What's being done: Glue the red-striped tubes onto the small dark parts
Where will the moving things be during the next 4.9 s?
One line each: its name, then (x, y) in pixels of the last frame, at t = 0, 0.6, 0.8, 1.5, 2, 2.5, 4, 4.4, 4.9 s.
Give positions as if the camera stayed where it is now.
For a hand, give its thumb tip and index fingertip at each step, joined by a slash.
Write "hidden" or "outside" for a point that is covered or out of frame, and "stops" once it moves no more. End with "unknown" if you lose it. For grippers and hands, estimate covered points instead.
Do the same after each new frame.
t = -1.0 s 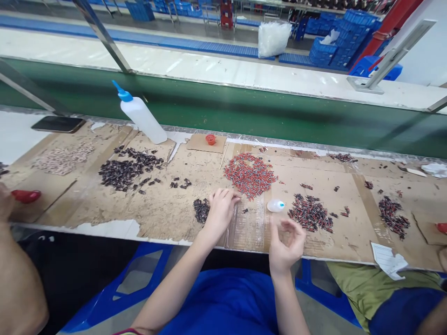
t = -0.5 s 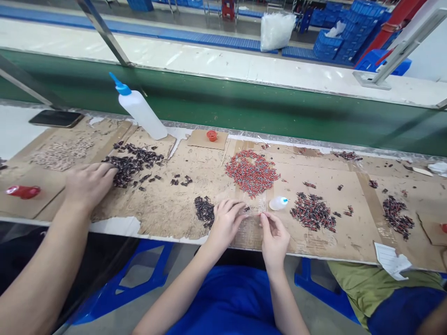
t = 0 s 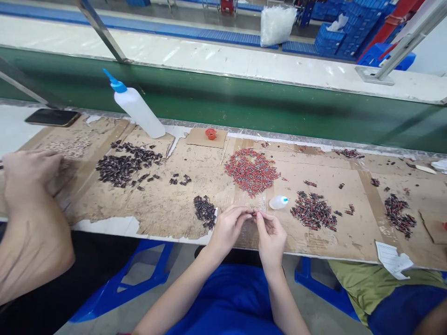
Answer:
small glue bottle with teal tip: (278, 202) (278, 202) (278, 202) (278, 202) (279, 202) (285, 208) (266, 215) (284, 212) (277, 208)
small dark part: (251, 213) (258, 216) (258, 216) (260, 219) hidden hidden hidden hidden hidden
left hand: (248, 213)/(253, 214) (256, 220)/(259, 217) (257, 221)/(260, 218) (246, 217)/(244, 196) (210, 200)/(212, 200) (233, 208)/(240, 210) (241, 214)/(243, 214) (241, 214)/(243, 211) (247, 192)/(252, 193)
right hand: (258, 215)/(256, 214) (260, 220)/(257, 218) (260, 222)/(258, 218) (266, 222)/(264, 218) (272, 206)/(283, 200) (276, 212)/(284, 205) (262, 210)/(261, 215) (277, 210)/(281, 208) (267, 209)/(286, 208)

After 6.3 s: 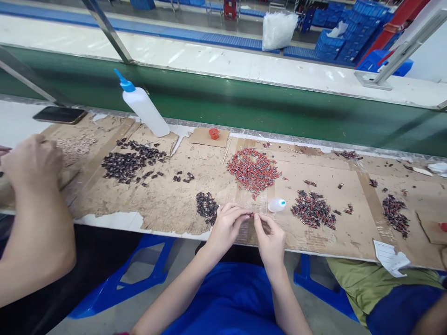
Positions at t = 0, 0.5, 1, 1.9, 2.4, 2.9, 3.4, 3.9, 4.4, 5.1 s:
small glue bottle with teal tip: (277, 205) (277, 205) (277, 205) (277, 205) (283, 210) (284, 210) (273, 213) (273, 213) (274, 213) (277, 203)
left hand: (246, 214)/(253, 215) (249, 216)/(254, 219) (247, 219)/(252, 218) (201, 195)/(216, 196) (248, 210)/(252, 213) (246, 210)/(251, 207) (245, 210)/(249, 205) (245, 210)/(250, 207) (245, 210)/(249, 208) (255, 197)/(256, 196)
right hand: (255, 217)/(251, 216) (254, 219)/(249, 220) (253, 220)/(248, 219) (279, 213)/(291, 200) (272, 214)/(281, 210) (280, 212)/(282, 206) (273, 208)/(270, 212) (274, 207)/(270, 212) (276, 208)/(272, 212) (270, 207)/(293, 199)

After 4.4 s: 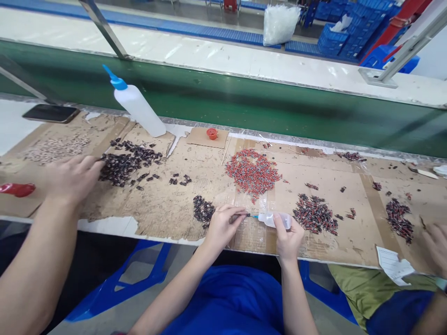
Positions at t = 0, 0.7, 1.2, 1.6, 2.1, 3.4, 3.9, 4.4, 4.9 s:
small glue bottle with teal tip: (274, 220) (277, 209) (276, 208) (276, 208) (276, 208) (276, 208) (280, 211) (287, 217) (278, 216)
small dark part: (248, 215) hidden hidden (246, 213) (254, 222) (286, 219) hidden hidden hidden
red-striped tube: hidden hidden (258, 216) (259, 219) (256, 221) (287, 219) hidden hidden hidden
left hand: (244, 215)/(248, 213) (254, 201)/(255, 199) (256, 215)/(259, 217) (245, 214)/(249, 212) (251, 222)/(258, 222) (232, 215)/(240, 205) (218, 206)/(224, 211) (247, 218)/(251, 213) (245, 217)/(249, 213)
right hand: (275, 214)/(272, 217) (270, 213)/(294, 204) (259, 228)/(262, 219) (261, 224)/(259, 219) (257, 223)/(254, 219) (288, 224)/(288, 217) (270, 212)/(279, 207) (288, 215)/(287, 211) (282, 210)/(278, 220)

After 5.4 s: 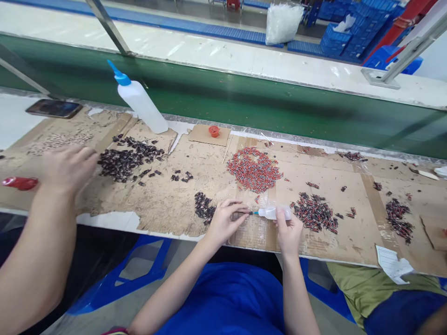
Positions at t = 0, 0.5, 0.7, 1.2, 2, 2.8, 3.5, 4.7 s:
small glue bottle with teal tip: (275, 213) (275, 213) (275, 214) (285, 215) (282, 207) stops
small dark part: (250, 213) (250, 213) (250, 213) (250, 213) (250, 214) (251, 214) (253, 215) (254, 224)
red-striped tube: hidden hidden hidden hidden hidden (262, 206) (261, 216) (256, 223)
left hand: (247, 214)/(250, 211) (246, 214)/(249, 211) (246, 214)/(250, 211) (246, 214)/(249, 211) (252, 201)/(255, 204) (256, 208)/(261, 204) (250, 213)/(255, 215) (252, 225)/(256, 223)
right hand: (277, 208)/(275, 221) (278, 208)/(274, 220) (277, 208)/(274, 221) (290, 210)/(285, 216) (279, 219)/(300, 216) (265, 212)/(261, 205) (262, 221)/(262, 214) (258, 226)/(253, 221)

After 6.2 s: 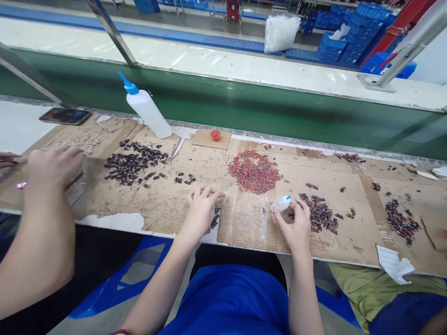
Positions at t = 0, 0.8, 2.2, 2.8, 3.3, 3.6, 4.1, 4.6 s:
small glue bottle with teal tip: (281, 204) (279, 218) (274, 211) (274, 212) (280, 205) stops
left hand: (218, 198)/(226, 200) (242, 214)/(245, 212) (244, 215)/(247, 213) (243, 215)/(247, 213) (257, 209)/(263, 209) (260, 209)/(263, 212) (244, 214)/(248, 211) (246, 212)/(251, 212)
right hand: (275, 209)/(281, 205) (283, 214)/(280, 211) (276, 207)/(275, 213) (277, 207)/(277, 213) (272, 206)/(288, 209) (273, 209)/(291, 211) (265, 215)/(261, 214) (262, 218)/(260, 212)

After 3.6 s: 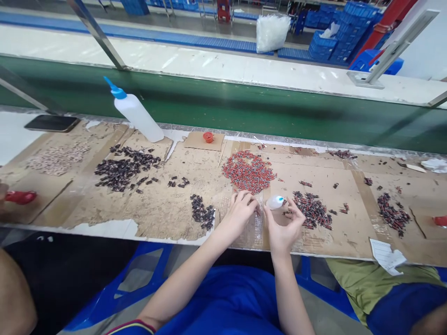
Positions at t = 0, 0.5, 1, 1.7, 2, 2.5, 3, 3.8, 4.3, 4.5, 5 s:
small glue bottle with teal tip: (275, 202) (274, 202) (274, 202) (274, 202) (274, 202) (274, 202) (274, 202) (279, 206) (278, 211) (274, 212) (267, 212)
small dark part: (242, 213) (242, 213) (244, 212) (248, 221) (249, 220) (250, 219) (260, 220) hidden hidden hidden hidden
red-striped tube: hidden hidden (256, 212) (250, 220) (251, 219) (252, 219) (261, 220) hidden hidden hidden hidden
left hand: (254, 209)/(258, 211) (238, 214)/(242, 211) (240, 213)/(245, 212) (246, 217)/(252, 220) (246, 219)/(253, 221) (248, 220)/(253, 220) (252, 222)/(254, 206) (225, 202)/(229, 207) (237, 215)/(241, 212) stops
right hand: (266, 208)/(285, 209) (259, 214)/(255, 213) (256, 217)/(254, 212) (252, 221)/(249, 218) (253, 224)/(249, 220) (254, 223)/(251, 216) (268, 222)/(264, 217) (268, 208)/(277, 204) (285, 207)/(280, 206) (278, 206)/(274, 211) (268, 206)/(266, 218)

